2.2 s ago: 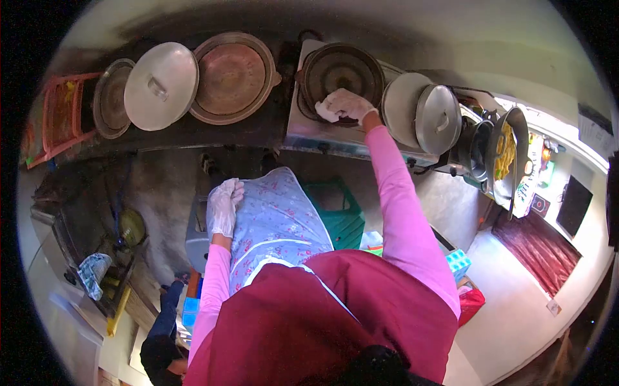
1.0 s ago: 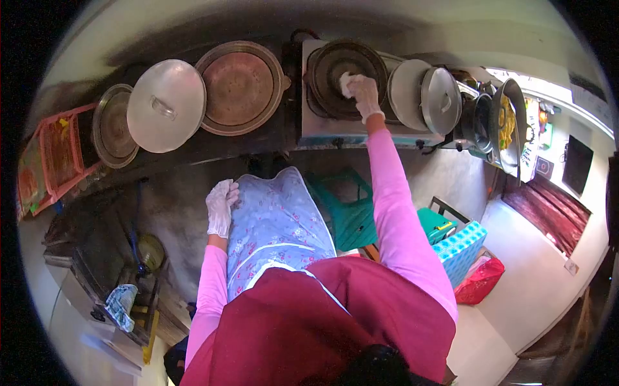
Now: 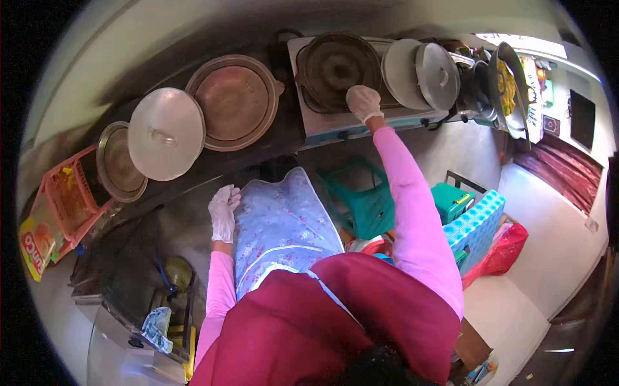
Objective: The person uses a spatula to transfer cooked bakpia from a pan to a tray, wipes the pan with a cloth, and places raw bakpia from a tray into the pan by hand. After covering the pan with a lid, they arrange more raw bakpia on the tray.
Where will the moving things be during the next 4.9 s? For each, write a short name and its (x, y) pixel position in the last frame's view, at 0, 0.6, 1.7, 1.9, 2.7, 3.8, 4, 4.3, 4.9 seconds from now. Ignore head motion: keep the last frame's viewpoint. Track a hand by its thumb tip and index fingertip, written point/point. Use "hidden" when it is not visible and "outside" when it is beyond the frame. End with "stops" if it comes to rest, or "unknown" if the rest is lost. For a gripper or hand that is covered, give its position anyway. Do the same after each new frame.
white wiping cloth: (352, 95) (234, 97) (266, 107) (257, 96) (352, 108) (375, 102) (354, 125) (346, 137) (357, 219)
left hand: (226, 188)/(231, 187) (233, 184)/(239, 184) (220, 192)/(226, 189) (220, 190)/(227, 188) (263, 176)/(267, 175) (326, 163)/(325, 165) (311, 166)/(312, 168) (270, 179)/(270, 179) (302, 195)/(301, 196)
right hand: (350, 97)/(353, 98) (241, 101)/(237, 98) (269, 104)/(267, 104) (259, 102)/(260, 102) (360, 107)/(363, 112) (389, 102)/(384, 101) (362, 133)/(360, 127) (358, 144)/(355, 141) (364, 227)/(365, 220)

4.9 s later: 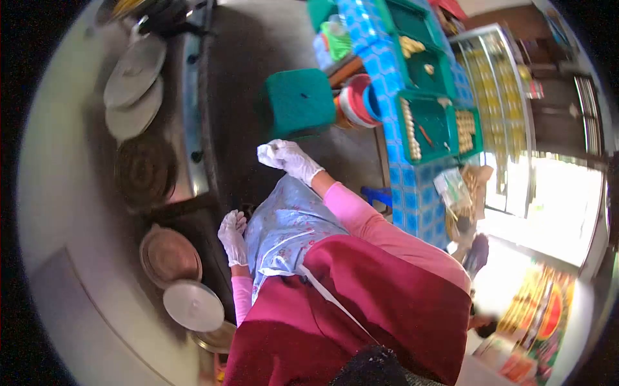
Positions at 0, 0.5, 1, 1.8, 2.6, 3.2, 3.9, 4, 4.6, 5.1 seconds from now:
white wiping cloth: (268, 153) (415, 162) (429, 169) (429, 169) (429, 169) hidden hidden hidden hidden hidden
green tray of flat raw bakpia: (467, 131) (467, 131) (467, 131) (465, 129) (476, 128) (405, 74) (381, 70) (381, 70) (409, 50) (404, 61)
round raw bakpia: hidden hidden hidden hidden hidden (438, 57) (376, 48) (367, 47) outside outside
left hand: (230, 213)/(235, 210) (308, 121)/(310, 124) (401, 113)/(397, 116) (416, 115)/(410, 118) (416, 114)/(412, 120) (396, 69)/(391, 71) (392, 97)/(372, 89) (393, 98)/(374, 92) (439, 78)/(416, 77) (433, 86)/(415, 87)
right hand: (270, 153)/(264, 150) (422, 159)/(420, 157) (443, 182)/(442, 177) (454, 157)/(453, 159) (470, 155)/(468, 154) (441, 125)/(441, 122) (365, 48)/(356, 42) (365, 50)/(357, 46) outside outside

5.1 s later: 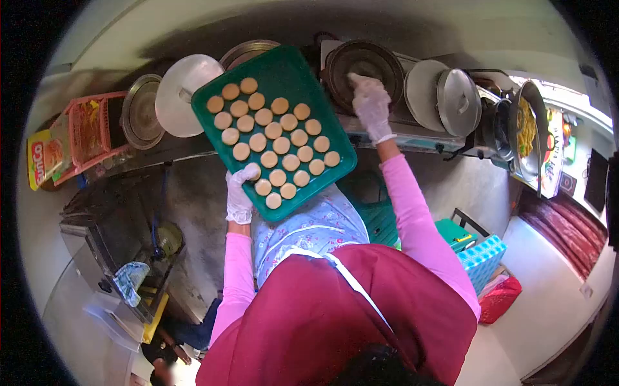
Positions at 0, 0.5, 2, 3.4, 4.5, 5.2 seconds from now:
round raw bakpia: (280, 106) (289, 110) hidden (342, 87) (337, 90) (337, 90)
round raw bakpia: (302, 111) hidden (311, 96) (331, 71) stops
round raw bakpia: (288, 122) (288, 122) (288, 122) (288, 122) (338, 58) (329, 56)
left hand: (251, 170)/(250, 154) (252, 169)/(253, 150) (251, 165)/(251, 147) (251, 166)/(249, 152) (249, 164)/(250, 148) (253, 160)/(259, 141)
right hand: (356, 89)/(349, 79) (289, 114)/(291, 101) (314, 103)/(315, 96) (347, 86)/(350, 85) (341, 58)/(345, 54) (267, 103)/(279, 96)

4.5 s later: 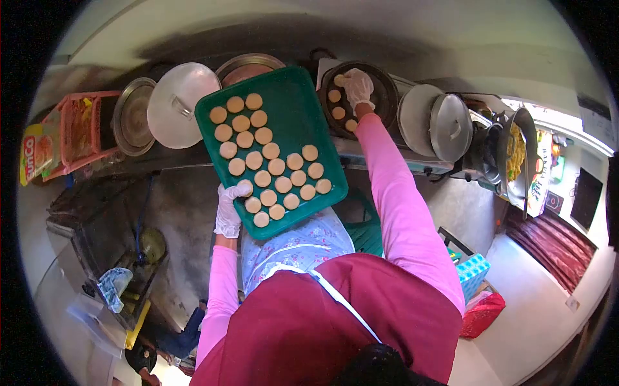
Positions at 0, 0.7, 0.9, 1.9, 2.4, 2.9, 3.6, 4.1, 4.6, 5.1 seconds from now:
green tray of flat raw bakpia: (272, 152) (276, 153) (277, 151) (276, 149) (274, 148) (277, 149) (280, 148) (278, 149) (285, 152) (281, 154)
round raw bakpia: (258, 119) (268, 121) (324, 91) (353, 73) (353, 75) (344, 73) stops
round raw bakpia: (253, 101) (253, 101) (253, 101) (253, 101) (253, 101) (268, 99) (364, 75) (359, 76) stops
round raw bakpia: (235, 104) (235, 104) (235, 104) (235, 104) (235, 104) (235, 104) (235, 104) (235, 104) (303, 90) (372, 85)
left hand: (243, 188)/(245, 171) (247, 184)/(254, 164) (249, 185)/(255, 165) (248, 184)/(250, 166) (247, 182)/(250, 164) (250, 181)/(255, 160) (249, 182)/(251, 164) (250, 181)/(256, 161) (257, 183)/(262, 165) (250, 188)/(250, 170)
right hand: (341, 79)/(346, 75) (265, 124)/(277, 118) (317, 94)/(327, 91) (338, 83)/(341, 81) (355, 77)/(360, 73) (269, 103)/(278, 99) (366, 76)/(371, 75) (290, 109)/(287, 102) (300, 96)/(306, 93) (374, 89)/(379, 91)

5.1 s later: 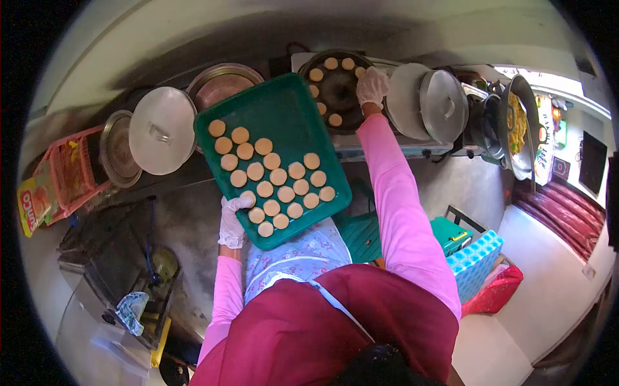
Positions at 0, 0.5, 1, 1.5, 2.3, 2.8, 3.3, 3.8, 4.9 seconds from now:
round raw bakpia: (263, 146) (263, 146) (321, 108) (369, 89) stops
round raw bakpia: (272, 161) (272, 161) (272, 161) (272, 161) (285, 155) (371, 106) (364, 109) (364, 109) (373, 105)
round raw bakpia: (311, 161) (311, 161) (311, 161) (311, 161) (311, 161) (311, 161) (311, 161) (314, 163) (356, 118)
right hand: (364, 76)/(369, 78) (286, 133)/(289, 130) (318, 111)/(328, 101) (374, 88)/(375, 84) (283, 157)/(289, 148) (369, 112)/(373, 105) (317, 143)/(319, 137) (316, 166)/(312, 155) (377, 111)/(377, 104)

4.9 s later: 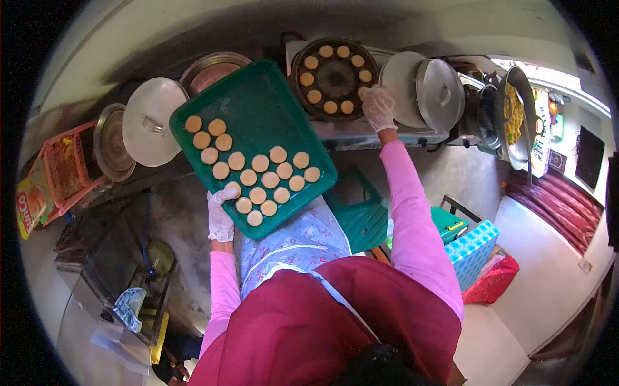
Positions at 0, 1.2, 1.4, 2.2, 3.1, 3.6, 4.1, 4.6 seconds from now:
round raw bakpia: (278, 154) (278, 154) (278, 154) (278, 154) (292, 157) (358, 104) stops
left hand: (232, 192)/(228, 172) (228, 191)/(223, 169) (226, 190)/(222, 171) (225, 184)/(224, 165) (241, 186)/(240, 164) (230, 188)/(228, 166) unknown
right hand: (368, 99)/(369, 91) (325, 99)/(328, 92) (336, 107)/(338, 102) (342, 101)/(344, 98) (294, 155)/(293, 145) (358, 104)/(360, 100) (370, 98)/(371, 93) (364, 82)/(368, 75)

